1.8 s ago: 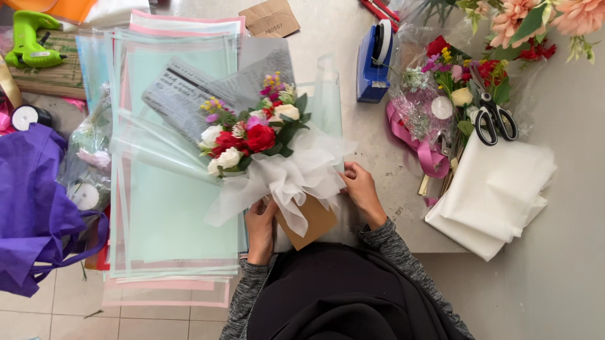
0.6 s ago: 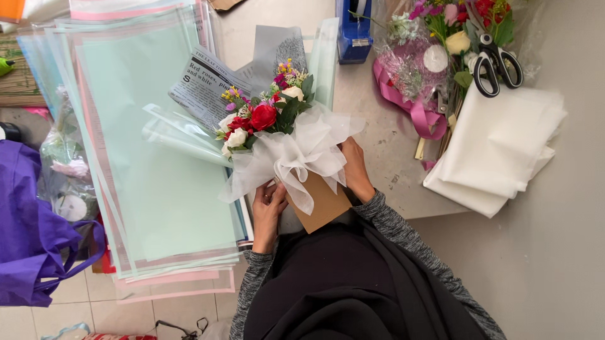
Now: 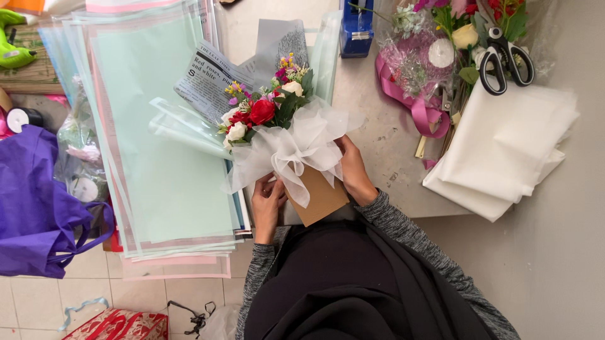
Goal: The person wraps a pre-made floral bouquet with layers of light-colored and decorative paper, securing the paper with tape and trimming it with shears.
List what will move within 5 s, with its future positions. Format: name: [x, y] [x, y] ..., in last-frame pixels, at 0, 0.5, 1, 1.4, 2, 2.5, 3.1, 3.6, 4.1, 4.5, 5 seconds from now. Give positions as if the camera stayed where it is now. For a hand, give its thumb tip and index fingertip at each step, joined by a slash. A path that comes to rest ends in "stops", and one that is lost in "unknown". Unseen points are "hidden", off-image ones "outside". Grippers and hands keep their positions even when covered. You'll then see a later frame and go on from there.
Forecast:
wrapped flower bouquet with cardboard base: [279, 130] [281, 131] [278, 128] [283, 125] [282, 124] [276, 124] [274, 121] [272, 124] [272, 121] [272, 120] [271, 126]
left hand: [282, 182]/[274, 177] [287, 181]/[279, 180] [361, 217]/[350, 212] [323, 155]/[325, 151] [316, 160]/[335, 163] [300, 174]/[317, 147] [303, 171]/[320, 149] [301, 173]/[316, 149] [303, 176]/[319, 145] stops
right hand: [320, 150]/[325, 130] [322, 163]/[330, 143] [324, 165]/[329, 149] [316, 161]/[326, 153] [318, 162]/[325, 151] [315, 162]/[323, 151] [315, 162]/[334, 156] [371, 98]/[375, 93] [361, 26]/[361, 31] [360, 46]/[362, 56] [363, 59]/[367, 61]

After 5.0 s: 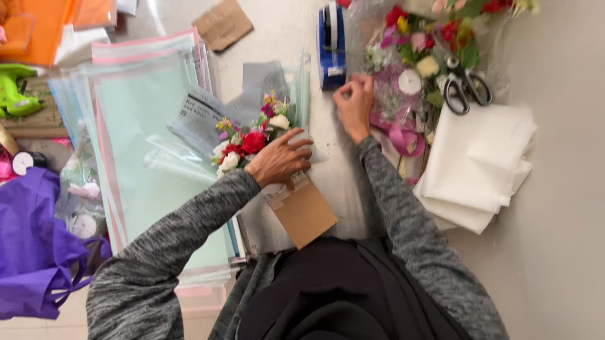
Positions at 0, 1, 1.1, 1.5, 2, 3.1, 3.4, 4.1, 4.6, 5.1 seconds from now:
pale mint artificial flower: [376, 59] [412, 68] [417, 73] stops
right hand: [341, 88]/[345, 90] [399, 80]/[407, 61] [365, 120]/[362, 110] [327, 180]/[320, 158] [311, 172]/[313, 159] [306, 171]/[315, 161] [303, 172]/[313, 162] [299, 180]/[306, 176] [299, 182]/[307, 176] [294, 200]/[304, 176]

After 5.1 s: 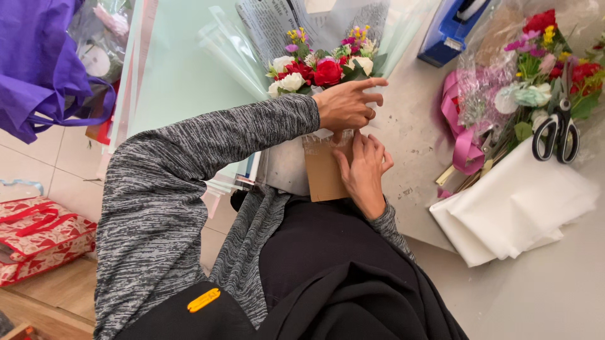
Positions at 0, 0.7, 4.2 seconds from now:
wrapped flower bouquet with cardboard base: [323, 83] [327, 80] [356, 63]
left hand: [337, 141]/[363, 124] [343, 139]/[362, 126] [312, 131]/[314, 101]
right hand: [335, 155]/[357, 136] [341, 160]/[354, 138] [384, 152]/[388, 125]

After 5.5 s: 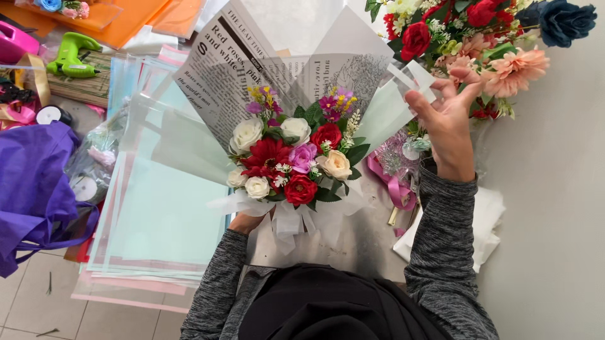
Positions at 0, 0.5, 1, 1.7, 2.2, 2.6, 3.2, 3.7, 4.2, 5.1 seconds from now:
wrapped flower bouquet with cardboard base: [291, 156] [277, 149] [295, 152] [258, 122] [286, 124] [273, 134] [295, 169] [297, 169] [304, 168] [297, 162]
left hand: [279, 206]/[278, 183] [269, 206]/[263, 182] [287, 196]/[280, 189] [266, 179]/[255, 188] [233, 144]/[235, 118] [223, 149]/[234, 133] [255, 160]/[272, 150] [261, 166]/[282, 160] [267, 164]/[288, 158] [247, 161]/[267, 149]
right hand: [413, 94]/[453, 80] [410, 90]/[419, 85] [376, 120]/[361, 117] [358, 116]/[361, 117] [367, 146]/[369, 145] [387, 151]/[393, 150] [301, 131]/[260, 126] [267, 135]/[260, 141] [278, 144]/[261, 129] [268, 100]/[265, 104]

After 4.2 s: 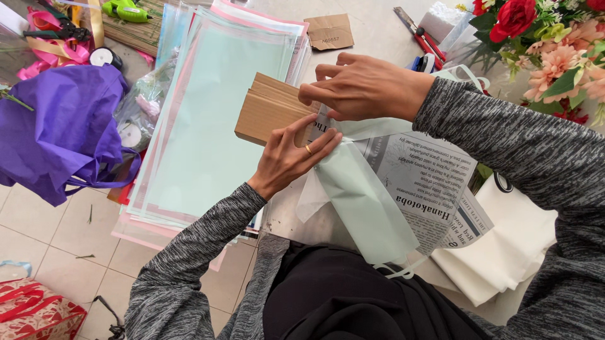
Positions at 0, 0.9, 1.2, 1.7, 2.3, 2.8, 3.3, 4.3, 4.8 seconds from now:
wrapped flower bouquet with cardboard base: [354, 151] [345, 143] [294, 135] [297, 138] [300, 136] [300, 133] [302, 134] [295, 135] [295, 135]
left hand: [316, 141]/[340, 138] [292, 134]/[316, 125] [250, 135]/[261, 123] [252, 143]/[260, 130] [262, 143]/[264, 128] [253, 142]/[263, 129] [254, 154]/[263, 135] [252, 160]/[260, 143] [254, 159]/[261, 144]
right hand: [330, 121]/[315, 102] [326, 70]/[320, 74] [447, 67]/[445, 70] [416, 104]/[415, 106] [416, 122]/[411, 124] [416, 126]/[421, 130] [282, 134]/[282, 97] [261, 129]/[269, 120] [268, 142]/[276, 128]

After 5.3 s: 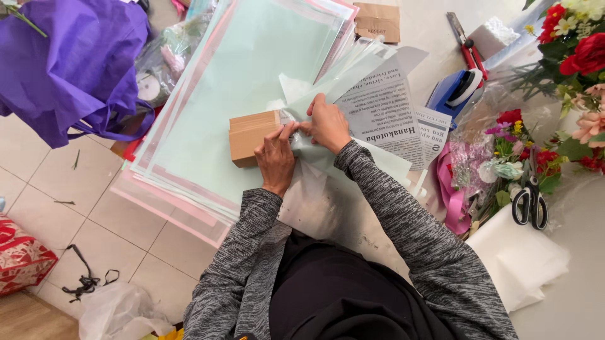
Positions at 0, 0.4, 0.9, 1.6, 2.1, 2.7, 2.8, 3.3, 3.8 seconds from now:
wrapped flower bouquet with cardboard base: [333, 121] [334, 123] [344, 122] [339, 109] [323, 113] [369, 129] [378, 114] [377, 90] [377, 90]
left hand: [281, 142]/[292, 127] [281, 141]/[290, 122] [287, 146]/[303, 127] [288, 133]/[285, 105] [297, 149]/[288, 146] [322, 197]/[313, 180] [319, 202]/[307, 181] [234, 235]/[226, 225] [218, 220]/[178, 207]
right hand: [304, 132]/[312, 119] [305, 126]/[313, 120] [310, 135]/[323, 120] [481, 167]/[493, 174] [381, 222]/[391, 196] [368, 200]/[374, 207] [374, 188]/[381, 193] [392, 159]/[411, 157] [266, 198]/[260, 199]

